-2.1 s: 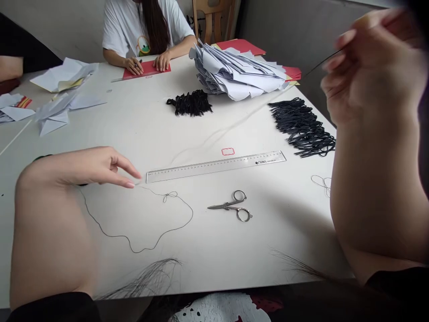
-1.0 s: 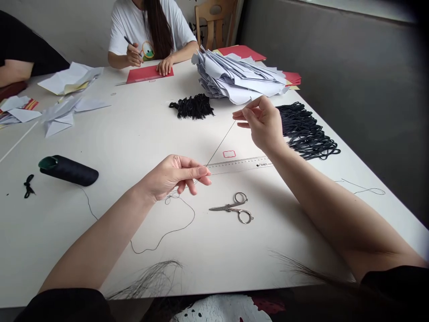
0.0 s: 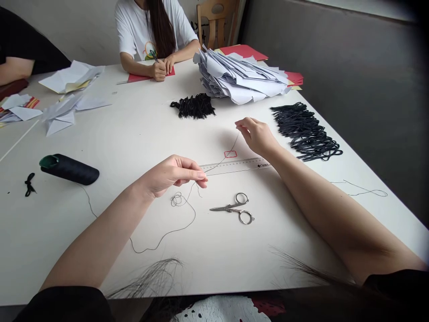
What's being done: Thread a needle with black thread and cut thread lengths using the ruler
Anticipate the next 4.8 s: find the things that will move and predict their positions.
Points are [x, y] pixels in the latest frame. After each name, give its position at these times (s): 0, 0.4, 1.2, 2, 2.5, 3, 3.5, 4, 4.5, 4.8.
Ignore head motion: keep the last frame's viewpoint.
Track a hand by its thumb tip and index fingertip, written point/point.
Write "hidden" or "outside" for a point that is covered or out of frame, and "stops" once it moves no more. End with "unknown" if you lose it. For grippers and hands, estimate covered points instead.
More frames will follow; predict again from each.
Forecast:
small metal scissors: [233, 208] [233, 208] [233, 208] [233, 208] [233, 208] [233, 208] [233, 208] [242, 215] [231, 189] [230, 192]
length of black thread: [226, 157] [224, 158] [205, 154] [211, 155] [218, 146] [219, 145] [229, 154] [225, 157] [223, 156] [222, 156]
left hand: [207, 176]/[204, 182] [207, 173]/[204, 180] [205, 167]/[202, 173] [217, 164]/[213, 167] [213, 168]/[210, 174] [212, 170]/[210, 175] [212, 168]/[209, 173] [210, 170]/[209, 174] stops
right hand: [240, 128]/[235, 128] [229, 130]/[219, 122] [208, 150]/[211, 153] [218, 151]/[216, 155] [228, 136]/[226, 140] [229, 137]/[225, 140] unknown

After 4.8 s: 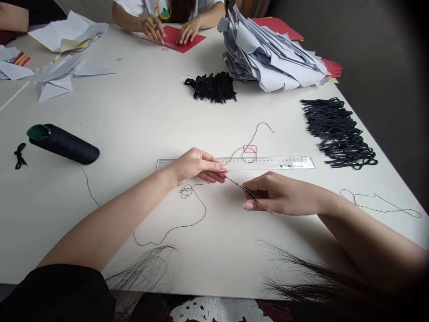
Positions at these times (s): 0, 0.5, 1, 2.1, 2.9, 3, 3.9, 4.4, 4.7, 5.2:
small metal scissors: [249, 191] [243, 192] [243, 192] [262, 186] [269, 199] stops
length of black thread: [249, 149] [247, 149] [247, 149] [253, 148] [227, 144] [222, 140] [219, 151] [192, 137] [158, 143] [164, 147]
left hand: [231, 168]/[228, 173] [232, 171]/[228, 175] [232, 171]/[228, 175] [231, 165]/[226, 170] [170, 120]/[169, 123] [161, 126]/[160, 128] [226, 157]/[219, 146] [168, 86]/[167, 89] [95, 49]/[91, 43] [218, 132]/[214, 140]
right hand: [243, 210]/[269, 200] [235, 209]/[261, 198] [234, 208]/[259, 198] [265, 193]/[271, 194] [276, 129]/[274, 130] [282, 124]/[278, 126] [230, 149]/[231, 150] [222, 146]/[220, 147] [198, 158]/[197, 158] [226, 155]/[228, 158]

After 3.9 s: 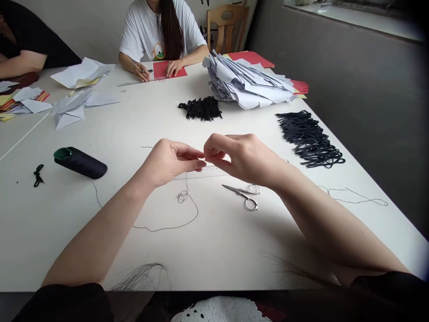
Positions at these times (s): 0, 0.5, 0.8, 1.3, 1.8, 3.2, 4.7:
length of black thread: [204, 159] [183, 150] [157, 156] [163, 159] [172, 155] stops
left hand: [209, 163]/[205, 156] [164, 118]/[163, 119] [117, 100]/[115, 97] [203, 145]/[202, 151] [213, 165]/[211, 172] [215, 165]/[216, 170] [218, 169]/[219, 176]
right hand: [210, 156]/[212, 158] [208, 155]/[207, 157] [192, 167]/[191, 167] [212, 162]/[214, 165] [221, 163]/[221, 166] [216, 169]/[213, 168] [214, 171]/[212, 169]

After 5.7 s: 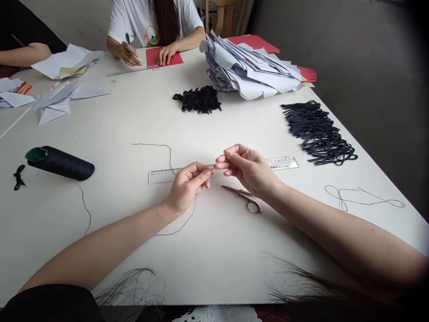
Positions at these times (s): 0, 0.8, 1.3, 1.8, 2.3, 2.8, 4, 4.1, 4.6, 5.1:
length of black thread: [170, 159] [236, 151] [245, 153] [235, 160] [214, 165] [211, 174] [228, 149] [230, 150] [221, 165] [219, 166]
left hand: [212, 170]/[210, 177] [219, 177]/[214, 185] [223, 189]/[220, 195] [212, 181]/[209, 186] [210, 168]/[207, 173] [213, 173]/[210, 179] [211, 170]/[210, 173] [214, 172]/[212, 175] [200, 159]/[199, 149] [221, 176]/[217, 182]
right hand: [225, 152]/[226, 158] [274, 110]/[280, 116] [292, 103]/[291, 110] [264, 114]/[268, 118] [221, 158]/[208, 151] [212, 173]/[207, 175] [239, 133]/[242, 139] [244, 130]/[245, 137] [233, 155]/[230, 159] [231, 158]/[226, 163]

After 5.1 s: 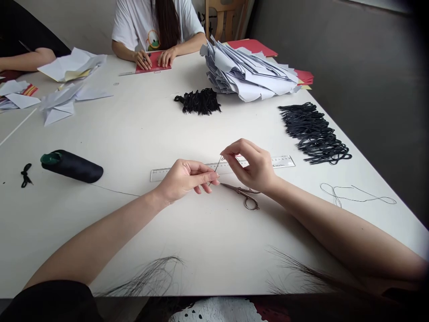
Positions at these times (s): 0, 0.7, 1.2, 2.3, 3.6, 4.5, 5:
small metal scissors: [243, 193] [243, 193] [243, 193] [229, 192] [225, 200] [232, 193] [242, 187]
black thread spool: [73, 166] [73, 166] [73, 166] [73, 166] [73, 166] [73, 166] [59, 174]
length of black thread: [219, 164] [225, 155] [223, 160] [221, 159] [218, 158] [187, 150] [187, 150]
left hand: [220, 173]/[217, 179] [216, 175]/[214, 183] [210, 169]/[207, 174] [211, 174]/[208, 179] [186, 145]/[184, 150] [68, 139]/outside [103, 169]/[87, 167]
right hand: [229, 156]/[225, 160] [236, 139]/[237, 143] [253, 174]/[246, 169] [221, 207]/[244, 195] [236, 207]/[234, 205] [237, 200]/[240, 199] [248, 196]/[251, 195]

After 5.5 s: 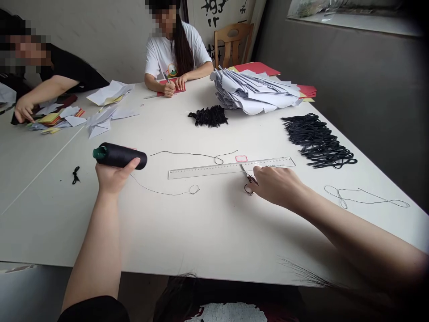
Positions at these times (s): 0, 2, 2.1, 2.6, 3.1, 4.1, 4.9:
black thread spool: [121, 157] [136, 172] [141, 175] [142, 170] [121, 168] [140, 164] [142, 160]
left hand: [141, 157]/[132, 154] [143, 164]/[141, 156] [150, 171]/[146, 160] [124, 153]/[140, 160] [100, 160]/[119, 159] [121, 145]/[138, 155] [125, 147]/[146, 147]
right hand: [251, 182]/[259, 181] [236, 181]/[226, 166] [194, 192]/[188, 163] [177, 194]/[201, 209] [212, 175]/[212, 174] [179, 178]/[185, 190] [183, 188]/[176, 170]

